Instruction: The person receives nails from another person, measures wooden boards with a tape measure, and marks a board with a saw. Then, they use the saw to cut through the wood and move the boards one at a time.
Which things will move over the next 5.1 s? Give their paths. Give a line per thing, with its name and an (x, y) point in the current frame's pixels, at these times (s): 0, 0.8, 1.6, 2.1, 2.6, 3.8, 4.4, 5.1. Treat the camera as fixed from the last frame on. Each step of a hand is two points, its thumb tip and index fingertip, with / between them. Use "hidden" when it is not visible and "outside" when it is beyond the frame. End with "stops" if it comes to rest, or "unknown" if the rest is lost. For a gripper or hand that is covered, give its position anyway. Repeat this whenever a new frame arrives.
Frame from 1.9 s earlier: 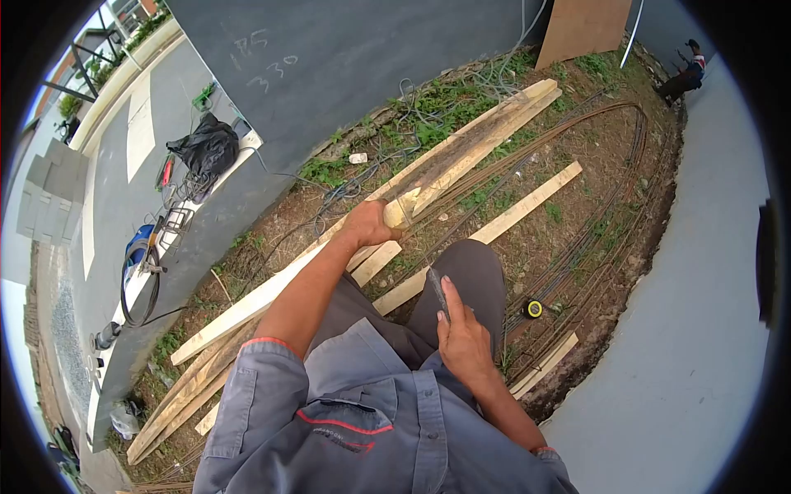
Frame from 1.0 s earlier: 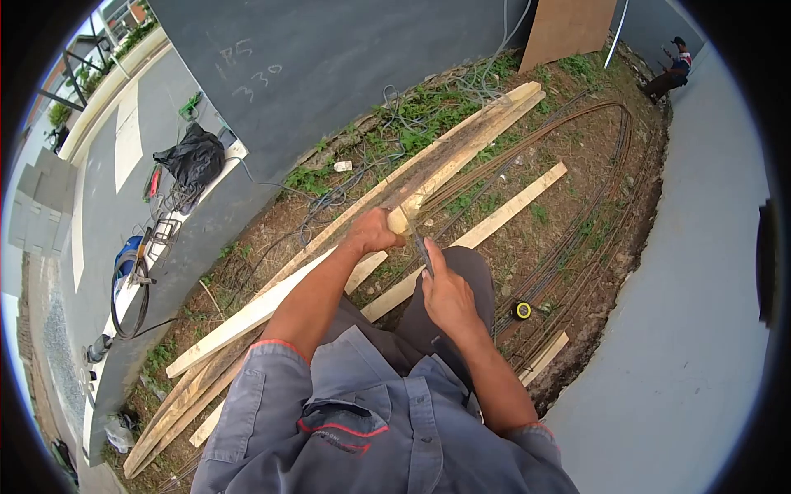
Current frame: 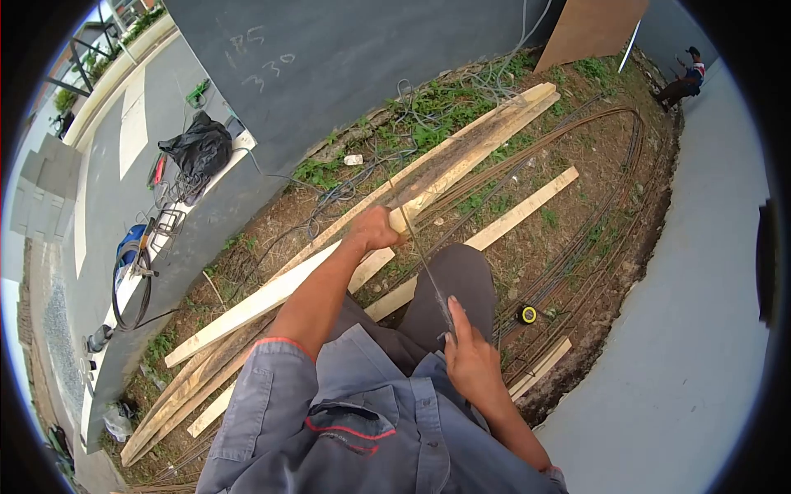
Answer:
hand saw: (428, 269) (419, 251) (415, 240) (416, 238) (435, 292) (433, 296) (414, 233) (407, 219)
right hand: (446, 339)/(457, 298) (442, 325)/(450, 289) (429, 311)/(437, 272) (431, 300)/(439, 263) (451, 353)/(464, 315) (445, 357)/(456, 321) (423, 281)/(432, 249) (427, 294)/(425, 253)

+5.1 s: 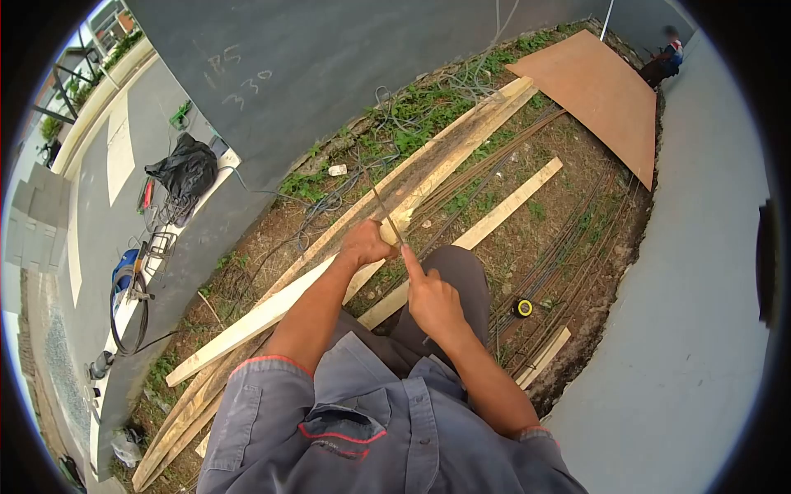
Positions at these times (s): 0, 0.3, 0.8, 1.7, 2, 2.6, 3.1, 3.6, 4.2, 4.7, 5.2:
hand saw: (392, 224) (404, 265) (393, 229) (404, 264) (386, 221) (410, 281) (391, 233) (389, 232) (410, 278) (387, 234) (386, 229)
right hand: (419, 296)/(412, 255) (435, 342)/(431, 304) (409, 273)/(403, 234) (436, 338)/(430, 298) (413, 288)/(409, 249) (441, 355)/(436, 317) (412, 288)/(409, 251) (410, 281)/(404, 244) (439, 353)/(435, 310) (420, 304)/(411, 264) (412, 294)/(404, 253)

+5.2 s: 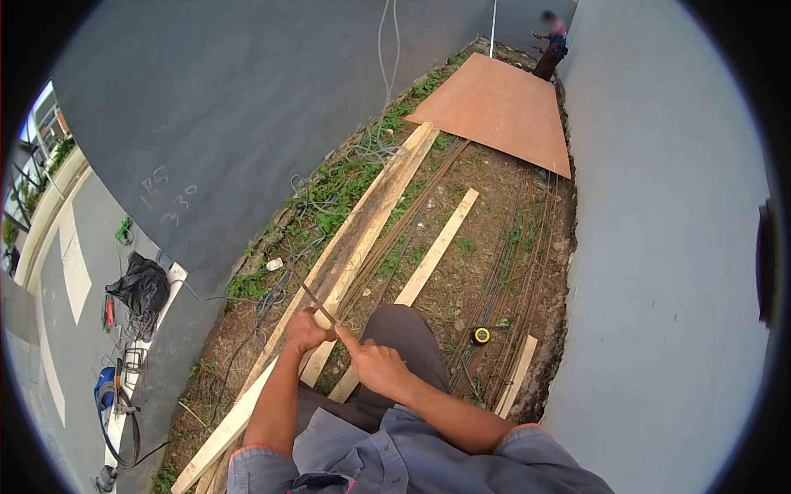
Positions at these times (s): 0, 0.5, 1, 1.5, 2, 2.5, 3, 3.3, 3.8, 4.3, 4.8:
hand saw: (321, 309) (340, 332) (329, 326) (315, 305) (333, 325) (360, 353) (338, 330) (360, 355) (334, 322) (316, 299) (340, 336)
right hand: (360, 357)/(343, 325) (391, 393)/(372, 359) (374, 389)/(357, 355) (359, 363)/(343, 330) (367, 373)/(354, 337) (398, 401)/(384, 367) (375, 380)/(363, 347) (405, 408)/(388, 374) (373, 372)/(361, 341) (353, 347)/(340, 316) (391, 392)/(370, 357)

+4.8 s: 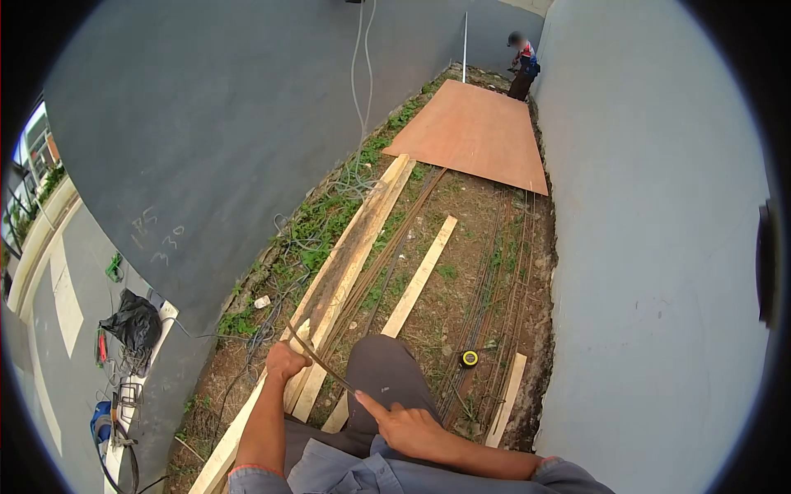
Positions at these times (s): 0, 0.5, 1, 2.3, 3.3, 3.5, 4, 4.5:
hand saw: (326, 367) (327, 362) (306, 333) (313, 351) (324, 358) (314, 353) (345, 379) (321, 352)
right hand: (379, 417)/(356, 385) (386, 426)/(365, 392) (345, 380)/(328, 348) (360, 406)/(344, 373) (371, 406)/(357, 374) (363, 408)/(347, 372) (392, 424)/(375, 391) (364, 404)/(350, 371)

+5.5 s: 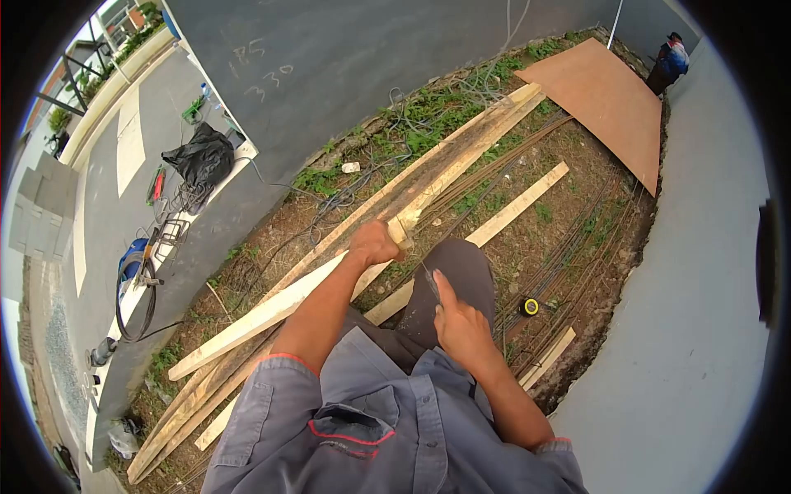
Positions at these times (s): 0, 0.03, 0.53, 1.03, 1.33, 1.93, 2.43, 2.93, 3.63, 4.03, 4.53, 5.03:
hand saw: (421, 258) (427, 272) (426, 273) (412, 232) (428, 274) (409, 229) (428, 283) (428, 276) (431, 283) (436, 295) (432, 288) (406, 236)
right hand: (442, 316)/(444, 276) (451, 335)/(454, 295) (450, 343)/(453, 299) (428, 296)/(431, 256) (456, 351)/(458, 313) (425, 288)/(428, 252) (447, 338)/(454, 304) (451, 335)/(457, 301) (454, 342)/(458, 307) (454, 348)/(461, 314) (454, 349)/(462, 314) (421, 285)/(422, 248)

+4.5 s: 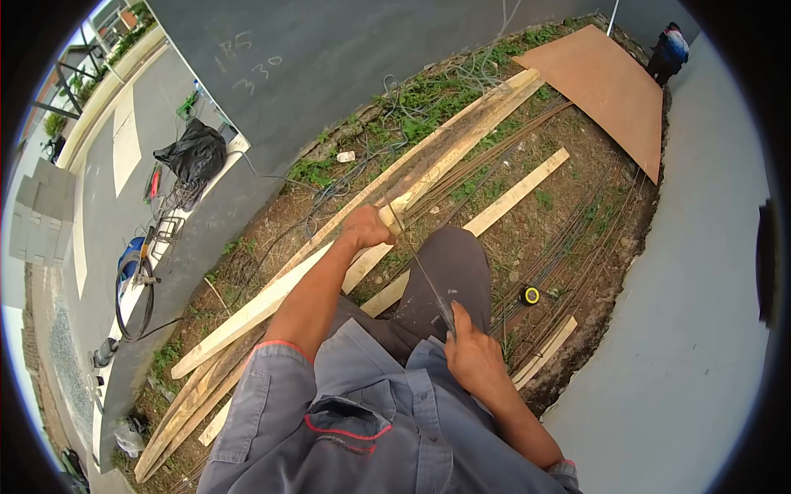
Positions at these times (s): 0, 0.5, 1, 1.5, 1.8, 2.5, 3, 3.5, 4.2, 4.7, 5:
hand saw: (428, 279) (400, 226) (391, 219) (400, 245) (397, 253) (447, 240) (486, 267) (488, 270) (457, 222) (449, 209) (473, 278)
pale wooden board with a jagged end: (279, 288) (286, 289) (286, 290) (282, 291) (270, 285) (300, 274) (322, 280) (328, 273) (321, 271) stops
left hand: (389, 252)/(373, 241) (396, 247)/(376, 228) (389, 242)/(374, 226) (389, 248)/(371, 232) (374, 237)/(359, 221) (425, 232)/(406, 212) (458, 244)/(439, 223) (445, 250)/(435, 232) (441, 237)/(428, 216) (432, 234)/(425, 223) (429, 235)/(419, 227)
right hand: (450, 342)/(458, 305) (415, 276)/(416, 238) (415, 270)/(409, 231) (427, 302)/(424, 262) (427, 315)/(422, 272) (483, 321)/(484, 272) (507, 342)/(511, 300) (504, 341)/(507, 297) (468, 280)/(474, 243) (461, 266)/(466, 229) (486, 346)/(494, 303)

